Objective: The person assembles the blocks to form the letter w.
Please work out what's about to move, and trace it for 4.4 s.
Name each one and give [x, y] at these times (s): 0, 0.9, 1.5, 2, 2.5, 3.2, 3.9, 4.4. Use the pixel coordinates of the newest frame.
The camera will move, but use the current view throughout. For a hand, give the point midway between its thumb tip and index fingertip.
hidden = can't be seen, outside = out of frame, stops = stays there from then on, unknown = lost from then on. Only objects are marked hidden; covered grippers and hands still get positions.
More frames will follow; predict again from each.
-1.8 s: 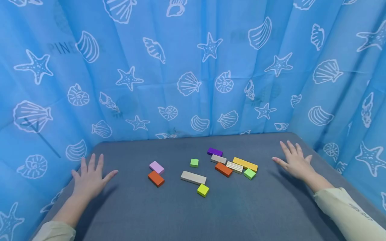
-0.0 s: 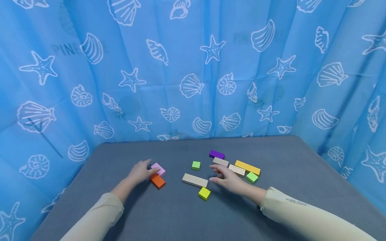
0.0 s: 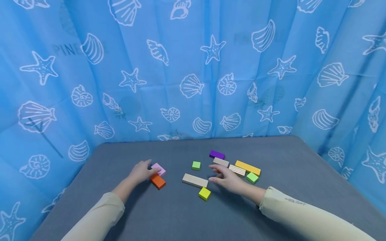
pink block: [159, 169] [159, 168] [146, 163] [134, 187] [137, 188] [141, 190] [142, 188] [147, 188]
left hand: [159, 166] [162, 168] [147, 160] [137, 182] unknown
right hand: [213, 173] [199, 179] stops

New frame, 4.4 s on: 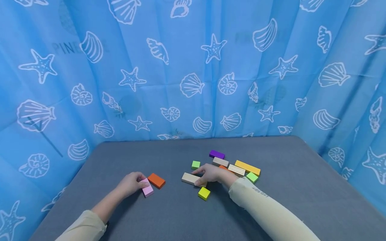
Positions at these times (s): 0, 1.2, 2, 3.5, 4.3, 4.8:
long natural wood block: [194, 180] [197, 171] [182, 191] [157, 202] stops
left hand: [151, 183] [154, 181] [153, 179] [152, 180] [155, 181] [157, 189]
right hand: [197, 179] [200, 174] [187, 190] [162, 204] [197, 181] [203, 193]

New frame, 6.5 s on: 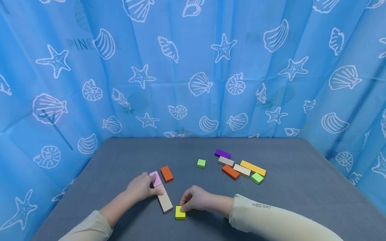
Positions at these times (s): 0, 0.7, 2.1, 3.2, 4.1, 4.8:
orange rectangular block: [167, 174] [167, 174] [167, 174] [172, 174] [187, 183] [190, 192]
right hand: [184, 210] [182, 210] [192, 175] [176, 174] [189, 179] [192, 187]

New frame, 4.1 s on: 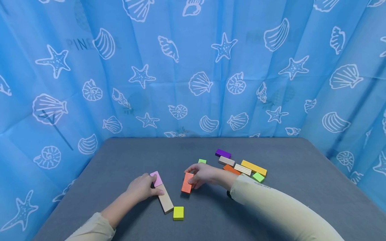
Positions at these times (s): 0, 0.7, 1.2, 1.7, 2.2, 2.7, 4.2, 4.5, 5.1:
orange rectangular block: [188, 183] [191, 192] [190, 197] stops
orange rectangular block: [232, 170] [232, 170] [232, 170] [232, 170] [232, 170] [232, 170] [229, 174] [225, 169] [215, 166]
right hand: [190, 179] [193, 187] [191, 192] [192, 194] [191, 194] [202, 182] [233, 176] [229, 171] [221, 161]

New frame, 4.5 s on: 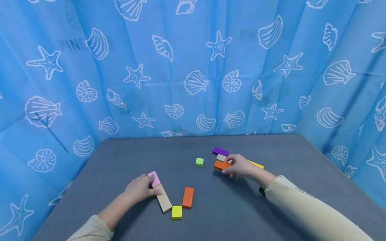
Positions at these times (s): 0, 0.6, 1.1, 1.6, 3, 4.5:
orange rectangular block: [223, 167] [213, 164] [202, 170] [195, 175] [192, 179] [191, 180]
left hand: [162, 186] [161, 186] [161, 186] [161, 186] [162, 186] [181, 182]
right hand: [226, 169] [218, 159] [207, 166] [199, 171] [194, 177] [205, 159]

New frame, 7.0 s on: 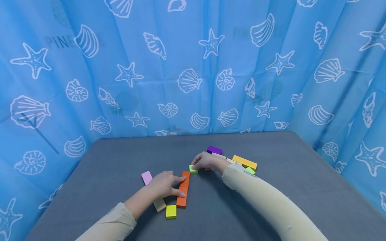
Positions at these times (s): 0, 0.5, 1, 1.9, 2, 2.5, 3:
right hand: [195, 168] [196, 164] [216, 149] [226, 149] [226, 148] [219, 149] [219, 152]

